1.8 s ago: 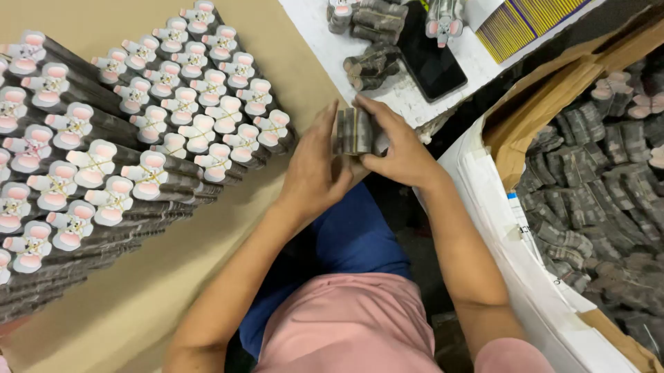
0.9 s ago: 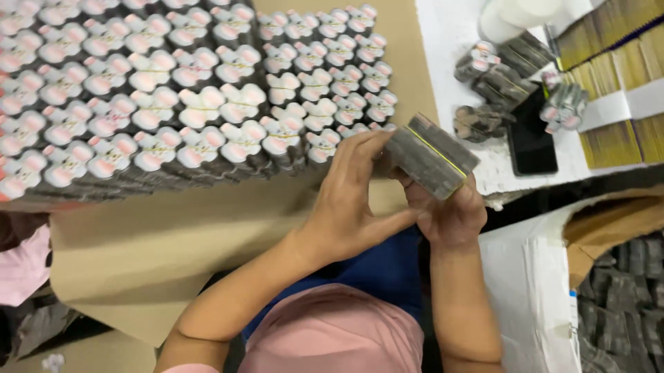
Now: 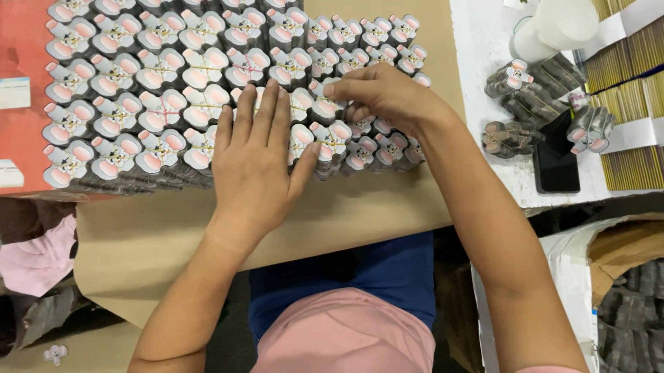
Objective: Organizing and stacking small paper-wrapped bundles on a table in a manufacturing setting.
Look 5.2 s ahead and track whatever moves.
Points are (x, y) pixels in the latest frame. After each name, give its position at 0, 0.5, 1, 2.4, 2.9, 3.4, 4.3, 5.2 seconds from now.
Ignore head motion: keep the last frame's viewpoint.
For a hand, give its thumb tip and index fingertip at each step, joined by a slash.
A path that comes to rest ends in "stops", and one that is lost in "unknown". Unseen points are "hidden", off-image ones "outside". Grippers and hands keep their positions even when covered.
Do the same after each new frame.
gray mouse-cutout bundle: (509, 139) (509, 139) (509, 139) (490, 184) (480, 187) (498, 206) (497, 188) (490, 189)
left hand: (316, 146)/(282, 93) (313, 147)/(280, 95) (346, 180)/(322, 110) (448, 204)/(464, 145) (465, 214)/(477, 162) (473, 215)/(513, 204) (463, 200)/(505, 150) (463, 212)/(476, 163)
right hand: (330, 92)/(334, 104) (326, 99)/(341, 102) (495, 133)/(556, 115) (467, 204)/(515, 163) (467, 219)/(511, 174) (520, 206)/(501, 183) (473, 209)/(534, 151) (472, 215)/(518, 175)

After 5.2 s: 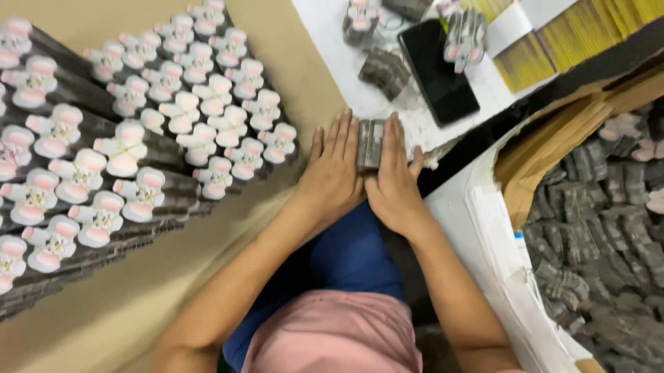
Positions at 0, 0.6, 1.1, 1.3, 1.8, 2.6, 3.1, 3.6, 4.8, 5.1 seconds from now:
gray mouse-cutout bundle: (370, 144) (347, 201) (270, 216) (152, 108) (85, 116) stops
gray mouse-cutout bundle: (385, 73) (385, 73) (385, 73) (385, 73) (385, 73) (385, 73) (368, 109) (377, 129) (370, 136) (376, 136)
left hand: (362, 175)/(350, 121) (337, 205)/(343, 163) (244, 247)/(179, 174) (143, 226)/(58, 169) (160, 233)/(92, 168) (155, 181)/(99, 126) (133, 180)/(87, 122) (372, 173)/(349, 99) (360, 174)/(348, 115) (366, 170)/(356, 112)
right hand: (372, 173)/(394, 117) (399, 208)/(391, 135) (307, 219)/(282, 153) (199, 97)/(184, 67) (117, 103)/(132, 116) (394, 87)/(358, 19) (361, 136)/(360, 75) (366, 165)/(398, 108) (367, 174)/(387, 115) (376, 170)/(400, 110)

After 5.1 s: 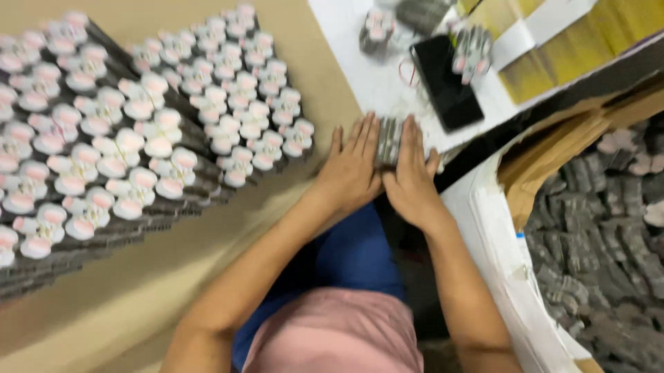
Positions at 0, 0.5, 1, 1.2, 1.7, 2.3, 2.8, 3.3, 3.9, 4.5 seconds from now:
gray mouse-cutout bundle: (389, 142) (405, 155) (392, 152) (390, 152) (397, 148) (385, 147) (385, 154) (346, 170) (77, 74) (100, 61)
left hand: (380, 171)/(372, 117) (374, 173)/(394, 153) (378, 183)/(383, 133) (378, 176)/(384, 131) (369, 172)/(359, 105) (371, 173)/(367, 121) (370, 177)/(368, 125) (325, 210)/(334, 193) (190, 171)/(130, 115) (144, 134)/(99, 86)
right hand: (389, 171)/(413, 116) (416, 150)/(401, 123) (379, 182)/(402, 131) (378, 179)/(400, 128) (385, 166)/(408, 108) (381, 178)/(403, 123) (391, 185)/(404, 127) (383, 161)/(362, 142) (137, 51)/(153, 67) (156, 54)/(160, 63)

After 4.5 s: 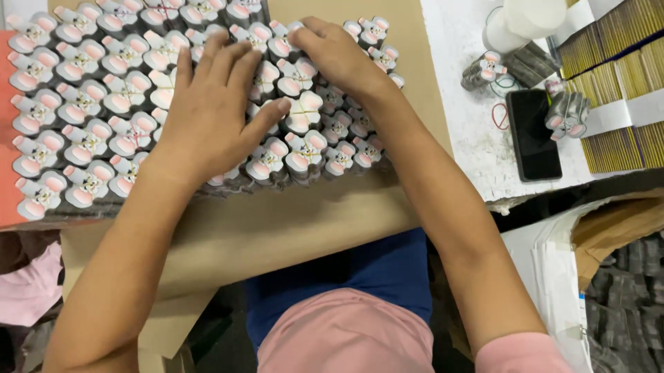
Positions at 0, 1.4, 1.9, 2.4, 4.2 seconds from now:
gray mouse-cutout bundle: (566, 114) (574, 99) (478, 162) (471, 179) (394, 25)
left hand: (281, 111)/(253, 57) (322, 118)/(322, 50) (458, 223)/(468, 164) (457, 201)/(481, 158) (259, 36)/(230, 4)
right hand: (296, 38)/(290, 46) (533, 97)/(623, 62) (454, 177)/(502, 142) (444, 199)/(493, 162) (426, 23)/(413, 13)

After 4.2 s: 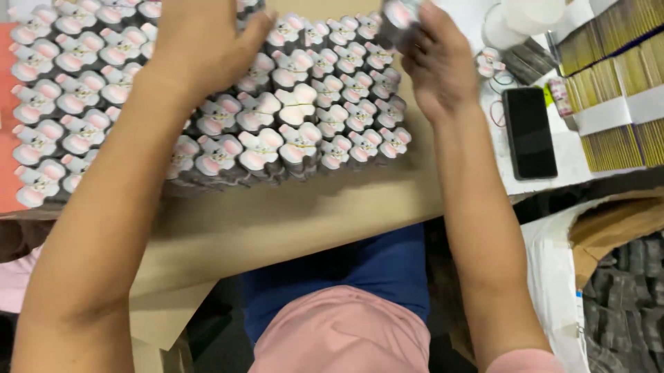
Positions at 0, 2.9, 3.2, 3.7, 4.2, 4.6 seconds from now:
gray mouse-cutout bundle: (399, 21) hidden hidden hidden hidden (318, 12)
gray mouse-cutout bundle: hidden outside (461, 137) (471, 117) (468, 176) (470, 178)
right hand: (430, 17)/(418, 11) outside (457, 165)/(479, 131) (454, 142)/(477, 102) (440, 201)/(496, 168) (447, 205)/(495, 165)

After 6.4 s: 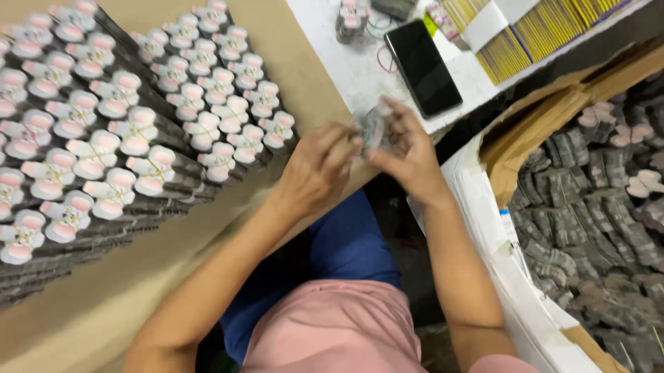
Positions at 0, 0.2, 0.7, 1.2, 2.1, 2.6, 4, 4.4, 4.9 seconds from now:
gray mouse-cutout bundle: (375, 130) (358, 128) (357, 133) (363, 135) (360, 139) (301, 176) (151, 167) stops
gray mouse-cutout bundle: (394, 6) (394, 6) (394, 6) (394, 6) (394, 6) (394, 6) (394, 6) outside (405, 102)
left hand: (349, 163)/(359, 134) (345, 156)/(336, 94) (340, 163)/(352, 103) (349, 154)/(329, 92) (354, 161)/(346, 100) (329, 224)/(259, 165) (223, 218)/(181, 167) (284, 251)/(273, 217) (351, 211)/(344, 162)
right hand: (372, 141)/(369, 109) (358, 164)/(375, 104) (354, 164)/(375, 96) (361, 158)/(378, 102) (367, 164)/(382, 112) (318, 177)/(347, 126) outside outside (370, 125)/(399, 90)

